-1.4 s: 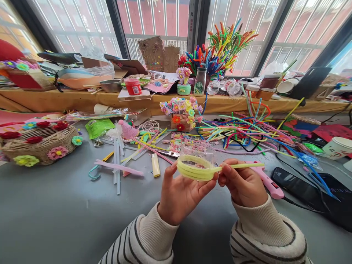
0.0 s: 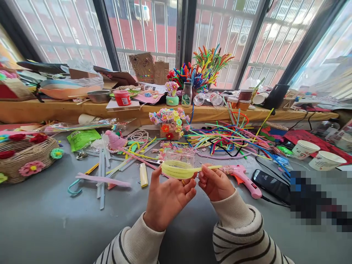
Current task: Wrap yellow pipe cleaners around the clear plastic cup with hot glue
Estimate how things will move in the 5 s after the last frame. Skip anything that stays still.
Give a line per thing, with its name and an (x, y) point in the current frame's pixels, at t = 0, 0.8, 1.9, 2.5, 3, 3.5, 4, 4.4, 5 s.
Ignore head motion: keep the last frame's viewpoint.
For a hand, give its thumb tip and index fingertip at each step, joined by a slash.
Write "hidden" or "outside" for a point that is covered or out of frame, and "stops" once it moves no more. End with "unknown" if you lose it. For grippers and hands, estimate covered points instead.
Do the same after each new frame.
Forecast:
clear plastic cup wrapped with yellow pipe cleaner: (178, 165) (179, 190) (194, 206) (196, 208) (196, 208) (196, 204) (184, 181) (176, 164) (180, 165)
left hand: (165, 167)/(190, 168) (178, 182)/(200, 193) (172, 187)/(210, 196) (173, 190)/(205, 186) (171, 191)/(205, 193) unknown
right hand: (203, 166)/(203, 169) (205, 175)/(201, 178) (201, 178)/(195, 180) (200, 177)/(192, 177) (199, 178)/(190, 176) (198, 175)/(190, 174) (203, 167)/(198, 165) (206, 163)/(208, 156) (201, 172)/(196, 163)

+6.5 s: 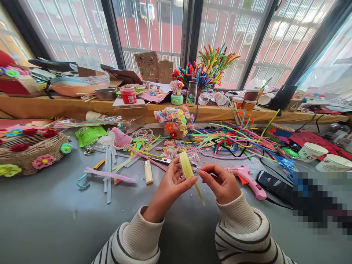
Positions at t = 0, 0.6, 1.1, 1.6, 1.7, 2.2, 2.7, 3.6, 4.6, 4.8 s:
left hand: (196, 177)/(184, 157) (195, 175)/(181, 156) (193, 177)/(183, 159) (194, 177)/(182, 156) (194, 176)/(182, 156) (195, 175)/(181, 155) (199, 181)/(183, 156) stops
right hand: (200, 173)/(200, 175) (198, 177)/(196, 172) (195, 180)/(198, 179) (194, 183)/(199, 181) (194, 182)/(200, 181) (194, 187)/(197, 179) (200, 177)/(199, 180) (202, 175)/(199, 181) stops

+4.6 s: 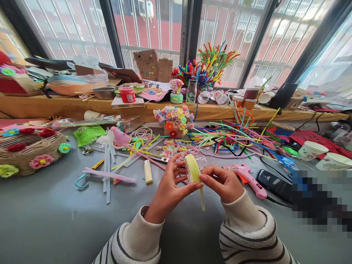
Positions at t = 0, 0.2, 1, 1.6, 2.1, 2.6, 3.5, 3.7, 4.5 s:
left hand: (201, 183)/(183, 156) (200, 182)/(183, 156) (193, 175)/(189, 162) (195, 179)/(189, 164) (193, 177)/(190, 165) (192, 171)/(188, 163) (194, 178)/(188, 157) (193, 179)/(190, 158) (193, 179)/(191, 159)
right hand: (200, 177)/(202, 181) (200, 177)/(201, 182) (194, 186)/(198, 183) (193, 186)/(197, 184) (194, 188)/(197, 183) (196, 186)/(199, 186) stops

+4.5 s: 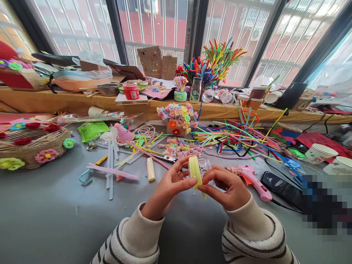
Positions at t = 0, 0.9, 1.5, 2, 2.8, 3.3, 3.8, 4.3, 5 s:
clear plastic cup wrapped with yellow pipe cleaner: (196, 172) (196, 171) (195, 169) (197, 170) (185, 159) (186, 163) (187, 163) (190, 164) (185, 161)
left hand: (197, 178)/(194, 157) (197, 178)/(193, 156) (191, 167)/(189, 155) (192, 169)/(196, 162) (189, 164)/(182, 154) (193, 168)/(180, 161) (193, 167)/(184, 161) (191, 169)/(192, 171) (192, 168)/(174, 156)
right hand: (199, 186)/(202, 188) (200, 186)/(203, 188) (204, 182)/(202, 179) (208, 181)/(204, 170) (207, 170)/(208, 165) (205, 172)/(200, 171) (206, 172)/(202, 172) (207, 173)/(202, 169) (216, 166)/(213, 163)

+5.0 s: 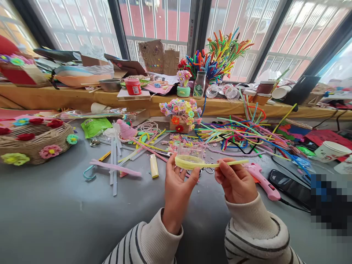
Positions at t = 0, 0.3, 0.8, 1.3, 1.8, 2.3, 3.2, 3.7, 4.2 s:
clear plastic cup wrapped with yellow pipe cleaner: (190, 158) (191, 159) (195, 160) (201, 163) (203, 166) (204, 168) (204, 168) (197, 160) (193, 159)
left hand: (197, 165)/(178, 152) (198, 167)/(179, 152) (200, 170)/(184, 151) (197, 173)/(200, 155) (189, 172)/(198, 154) (190, 171)/(201, 153) (183, 166)/(204, 162) (199, 170)/(188, 152) (203, 170)/(180, 151)
right hand: (223, 164)/(220, 160) (224, 163)/(222, 163) (226, 164)/(225, 164) (227, 168)/(223, 171) (229, 171)/(227, 175) (230, 171)/(227, 176) (227, 172)/(228, 175) (229, 160)/(221, 157) (218, 175)/(212, 154)

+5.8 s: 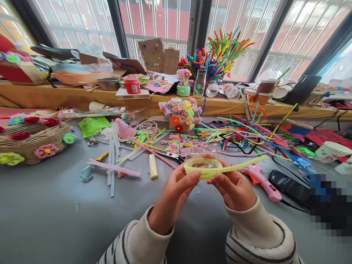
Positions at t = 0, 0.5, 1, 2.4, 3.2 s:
clear plastic cup wrapped with yellow pipe cleaner: (203, 165) (202, 165) (198, 162) (199, 165) (195, 159)
left hand: (201, 170)/(206, 153) (202, 170)/(206, 155) (203, 171)/(196, 151) (206, 173)/(183, 149) (183, 161)/(200, 153)
right hand: (216, 173)/(210, 156) (213, 175)/(209, 157) (214, 174)/(212, 154) (213, 172)/(214, 158) (253, 161)/(248, 152)

